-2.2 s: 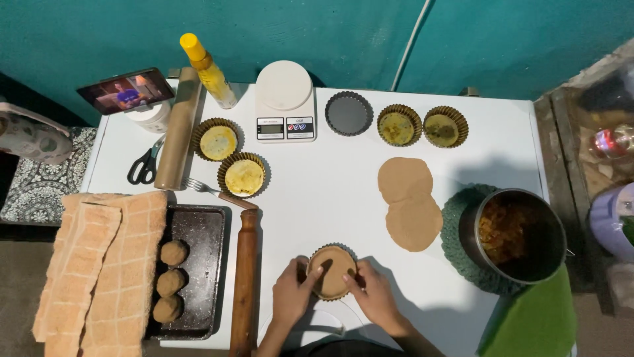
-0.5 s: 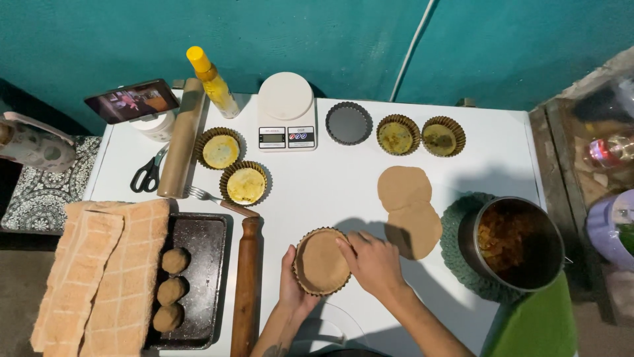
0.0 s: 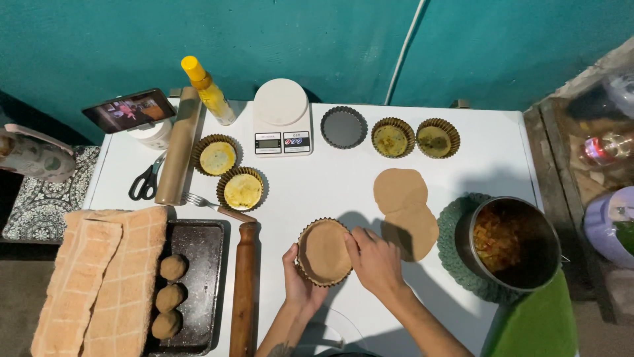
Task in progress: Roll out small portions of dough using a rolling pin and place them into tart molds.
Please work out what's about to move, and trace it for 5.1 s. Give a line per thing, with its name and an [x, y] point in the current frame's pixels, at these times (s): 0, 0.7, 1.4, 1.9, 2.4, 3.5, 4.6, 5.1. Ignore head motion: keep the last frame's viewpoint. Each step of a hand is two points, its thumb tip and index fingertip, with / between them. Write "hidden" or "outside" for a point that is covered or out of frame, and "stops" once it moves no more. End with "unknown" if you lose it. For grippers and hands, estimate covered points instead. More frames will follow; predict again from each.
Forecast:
dough-lined fluted tart mold: [325, 252] [331, 242] [326, 240] [321, 230] [328, 207] [336, 204] [338, 216] [328, 215]
left hand: [293, 243]/[321, 232] [299, 238]/[327, 230] [292, 238]/[319, 227] [290, 237]/[318, 223] [296, 210]/[322, 198] [308, 213]/[319, 192] [302, 219]/[321, 203] [293, 222]/[307, 199]
right hand: [346, 236]/[356, 242] [345, 234]/[362, 233] [345, 231]/[353, 226] [327, 249]/[352, 209] [342, 218]/[357, 188] [360, 191]/[354, 185] [352, 196]/[362, 190] [342, 222]/[358, 232]

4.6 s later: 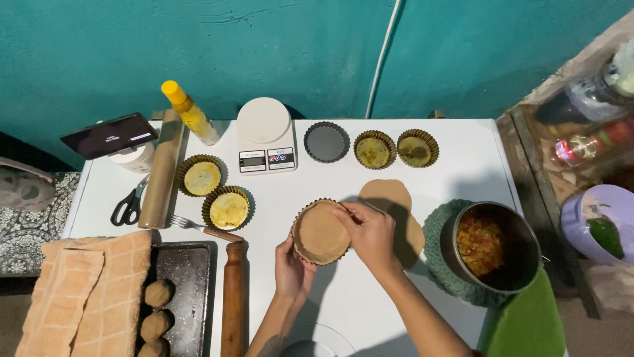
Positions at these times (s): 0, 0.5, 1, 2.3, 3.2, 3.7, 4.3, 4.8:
dough-lined fluted tart mold: [323, 231] [313, 230] [313, 243] [427, 178] [461, 161] stops
left hand: [288, 236]/[306, 219] [279, 239]/[293, 216] [280, 235]/[300, 229] [300, 263]/[305, 260] [304, 270]/[312, 265] [297, 270]/[306, 266] [315, 274]/[323, 272] [331, 264]/[331, 252]
right hand: [335, 210]/[345, 204] [328, 236]/[344, 246] [317, 282]/[316, 270] [404, 178]/[459, 179] [444, 163]/[454, 174] [420, 152]/[423, 156] [400, 221]/[416, 200] [398, 221]/[404, 220]

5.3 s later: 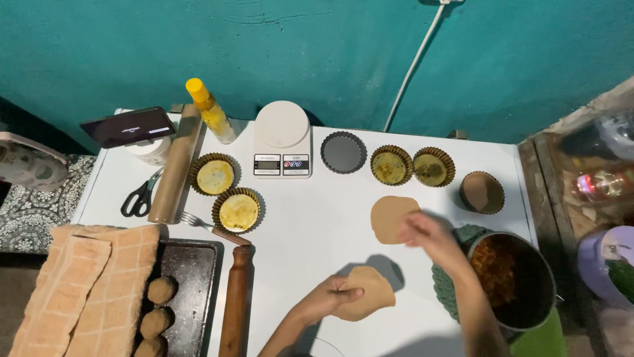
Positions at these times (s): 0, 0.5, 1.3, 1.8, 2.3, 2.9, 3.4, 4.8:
greased fluted tart mold: [433, 167] [441, 162] [335, 266] stops
flat round of dough: [363, 294] [349, 323] [329, 316] [337, 284] [336, 269] [331, 269] [335, 270] [330, 263]
left hand: [364, 295]/[371, 291] [345, 328]/[352, 318] [312, 312]/[329, 301] [322, 286]/[322, 273] [324, 277]/[316, 261] [324, 279]/[312, 264] [330, 281]/[305, 245] [334, 294]/[334, 286]
right hand: [407, 227]/[401, 223] [437, 173]/[434, 174] [373, 279]/[358, 294] [355, 276]/[354, 273] [353, 256]/[359, 253] [345, 253]/[360, 253] [350, 265]/[364, 252] [348, 293]/[346, 285]

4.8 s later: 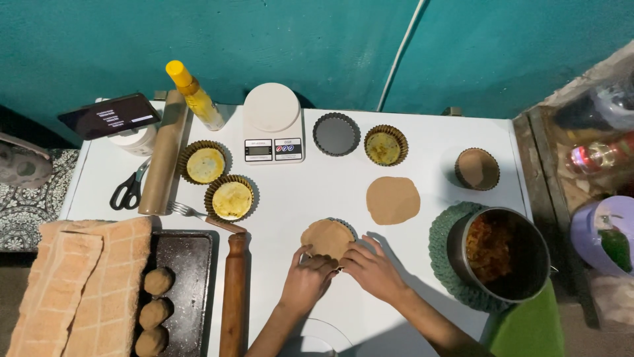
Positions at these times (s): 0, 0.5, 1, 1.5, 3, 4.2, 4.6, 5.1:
greased fluted tart mold: [331, 245] [331, 245] [330, 245] [328, 245] [335, 249] [338, 255] [338, 254] [345, 261]
flat round of dough: [328, 244] [328, 244] [327, 244] [325, 243] [332, 247] [338, 254] [338, 255] [344, 262]
left hand: [333, 274]/[333, 266] [332, 275]/[334, 266] [329, 271]/[331, 265] [321, 272]/[320, 259] [314, 260]/[308, 239] [322, 253]/[318, 247] [327, 247]/[322, 240] [326, 262]/[319, 250]
right hand: [347, 272]/[344, 265] [350, 272]/[341, 262] [347, 270]/[339, 265] [333, 279]/[330, 266] [324, 279]/[326, 261] [347, 240]/[346, 233] [351, 243]/[353, 238] [357, 251]/[359, 234]

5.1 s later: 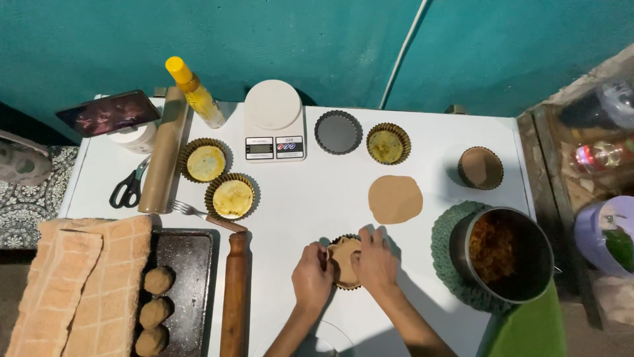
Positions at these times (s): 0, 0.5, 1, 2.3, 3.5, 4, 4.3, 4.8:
greased fluted tart mold: [347, 262] [345, 267] [333, 275] stops
flat round of dough: [346, 262] [344, 268] [333, 276] stops
left hand: [328, 262]/[321, 250] [327, 264]/[318, 246] [319, 260]/[313, 243] [318, 260]/[312, 243] [317, 260]/[310, 238] [316, 259]/[312, 243] [318, 259]/[317, 251] [316, 262]/[318, 250]
right hand: [359, 251]/[361, 233] [337, 244]/[335, 236] [334, 257]/[338, 248] [321, 260]/[320, 247] [317, 262]/[317, 253] [319, 257]/[319, 250] [328, 259]/[328, 250] [327, 256]/[326, 250]

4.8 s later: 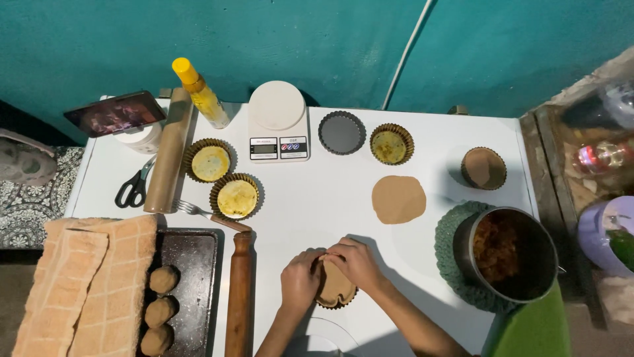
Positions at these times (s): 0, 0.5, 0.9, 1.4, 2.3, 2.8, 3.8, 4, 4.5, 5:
left hand: [319, 264]/[321, 252] [319, 265]/[321, 252] [333, 260]/[330, 253] [335, 260]/[329, 253] [330, 264]/[324, 246] [322, 268]/[321, 245] [327, 266]/[325, 253] [327, 267]/[326, 255] [328, 267]/[327, 255] [322, 265]/[320, 256]
right hand: [329, 258]/[329, 252] [327, 266]/[329, 245] [345, 276]/[334, 253] [334, 252]/[335, 249] [329, 262]/[329, 254] [324, 263]/[325, 254] [338, 266]/[340, 255] [338, 262]/[341, 256] [340, 262]/[343, 254] [340, 263]/[351, 255]

